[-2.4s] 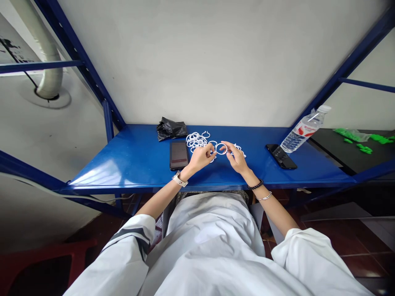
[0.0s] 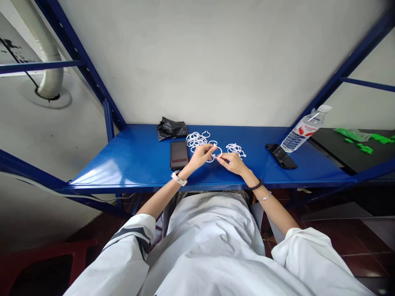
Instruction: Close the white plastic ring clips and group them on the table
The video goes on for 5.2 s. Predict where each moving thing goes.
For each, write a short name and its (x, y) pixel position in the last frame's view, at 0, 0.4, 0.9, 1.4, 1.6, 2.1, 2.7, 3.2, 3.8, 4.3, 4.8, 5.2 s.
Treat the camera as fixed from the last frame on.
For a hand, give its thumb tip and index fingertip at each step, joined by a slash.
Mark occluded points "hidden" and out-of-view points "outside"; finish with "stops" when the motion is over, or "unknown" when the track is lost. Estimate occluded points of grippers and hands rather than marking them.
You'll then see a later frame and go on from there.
left hand: (218, 147)/(217, 151) (216, 147)/(219, 149) (217, 147)/(217, 150) (218, 146)/(217, 149) (216, 145)/(216, 147) (217, 145)/(216, 151) (216, 148)/(213, 152) (214, 149)/(212, 154) (218, 150)/(215, 151) (219, 152)/(218, 141) stops
right hand: (217, 158)/(216, 162) (218, 156)/(220, 164) (222, 151)/(218, 151) (223, 150)/(219, 149) (222, 151)/(218, 150) (223, 152)/(216, 152) (221, 154)/(216, 150) (220, 153)/(216, 152) (223, 154)/(215, 153) (223, 153)/(215, 147) (220, 157)/(216, 145) (217, 156)/(219, 141)

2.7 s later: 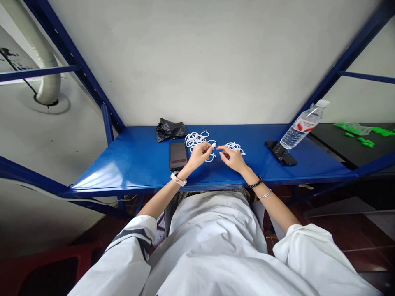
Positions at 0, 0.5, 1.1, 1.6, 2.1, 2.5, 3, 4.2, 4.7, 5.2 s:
left hand: (214, 147)/(212, 151) (213, 148)/(211, 153) (216, 150)/(214, 150) (218, 151)/(217, 140) (218, 151)/(219, 141) (218, 151)/(218, 141) (218, 154)/(218, 139) stops
right hand: (220, 153)/(215, 149) (218, 152)/(214, 151) (222, 153)/(214, 152) (222, 152)/(214, 146) (218, 156)/(215, 144) (216, 155)/(217, 140) stops

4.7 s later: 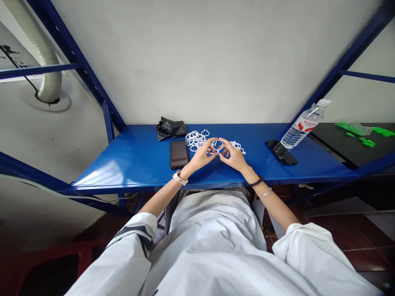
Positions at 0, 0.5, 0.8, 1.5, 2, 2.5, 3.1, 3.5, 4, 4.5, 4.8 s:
white plastic ring clip: (217, 146) (218, 146) (219, 145) (219, 145) (218, 146) (235, 146) (235, 149) hidden hidden hidden hidden
left hand: (217, 153)/(218, 140) (217, 153)/(219, 141) (216, 153)/(218, 141) (216, 152)/(218, 141) (216, 153)/(219, 143) (214, 154)/(214, 154) (212, 157)/(211, 158) (212, 156)/(212, 158) (215, 151)/(215, 152) stops
right hand: (219, 154)/(218, 138) (221, 152)/(219, 138) (222, 152)/(220, 138) (222, 150)/(221, 138) (224, 148)/(223, 137) (232, 143)/(231, 135) (235, 144)/(234, 137) (238, 145)/(237, 138) (223, 147)/(223, 147) (221, 150)/(221, 149) (221, 150)/(221, 150)

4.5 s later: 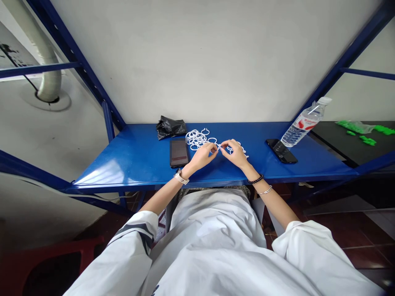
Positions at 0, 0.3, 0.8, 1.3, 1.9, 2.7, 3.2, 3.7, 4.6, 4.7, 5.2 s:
left hand: (217, 151)/(216, 152) (217, 152)/(217, 152) (218, 153)/(218, 151) (218, 151)/(218, 146) (217, 152)/(217, 140) (214, 152)/(220, 143) (215, 152)/(221, 145) (218, 152)/(220, 150) (217, 144)/(213, 146) (218, 145)/(213, 148) (220, 146)/(217, 154)

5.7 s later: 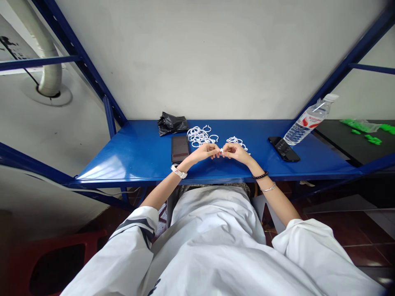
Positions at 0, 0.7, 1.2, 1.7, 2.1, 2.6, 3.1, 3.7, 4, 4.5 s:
white plastic ring clip: (221, 152) (220, 149) (221, 147) (220, 150) (219, 150) (220, 148) (221, 144) stops
left hand: (223, 150)/(219, 155) (223, 147)/(219, 152) (222, 144)/(219, 149) (224, 150)/(219, 152) (223, 151)/(219, 151) (222, 152)/(219, 152) (223, 147)/(217, 146) stops
right hand: (221, 154)/(224, 155) (220, 149)/(222, 153) (225, 144)/(223, 148) (221, 150)/(222, 152) (220, 151)/(221, 152) (218, 152)/(222, 152) (221, 147)/(223, 148) (220, 147)/(220, 146) (220, 148)/(219, 139) (219, 149)/(218, 139)

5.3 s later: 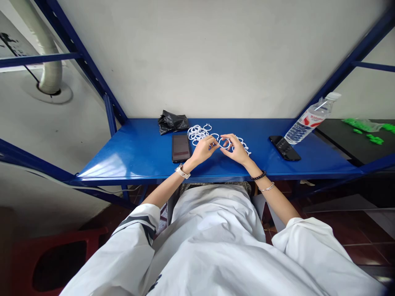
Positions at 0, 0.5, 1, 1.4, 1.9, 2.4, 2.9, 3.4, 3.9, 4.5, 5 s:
white plastic ring clip: (225, 144) (224, 144) (225, 143) (225, 143) (225, 143) (225, 145) (224, 144) (224, 145) (225, 153) stops
left hand: (219, 145)/(216, 146) (218, 146)/(215, 148) (218, 145)/(216, 146) (220, 145)/(217, 144) (219, 145)/(218, 145) (218, 144)/(216, 147) (217, 144)/(216, 146) (217, 145)/(217, 146) (220, 149)/(220, 150) (219, 153)/(221, 151) (226, 150)/(222, 150)
right hand: (221, 148)/(220, 137) (220, 149)/(220, 138) (220, 148)/(220, 137) (220, 148)/(221, 137) (220, 148)/(221, 138) (222, 147)/(219, 139) (218, 148)/(216, 140) (220, 148)/(218, 140) (220, 156)/(220, 147) stops

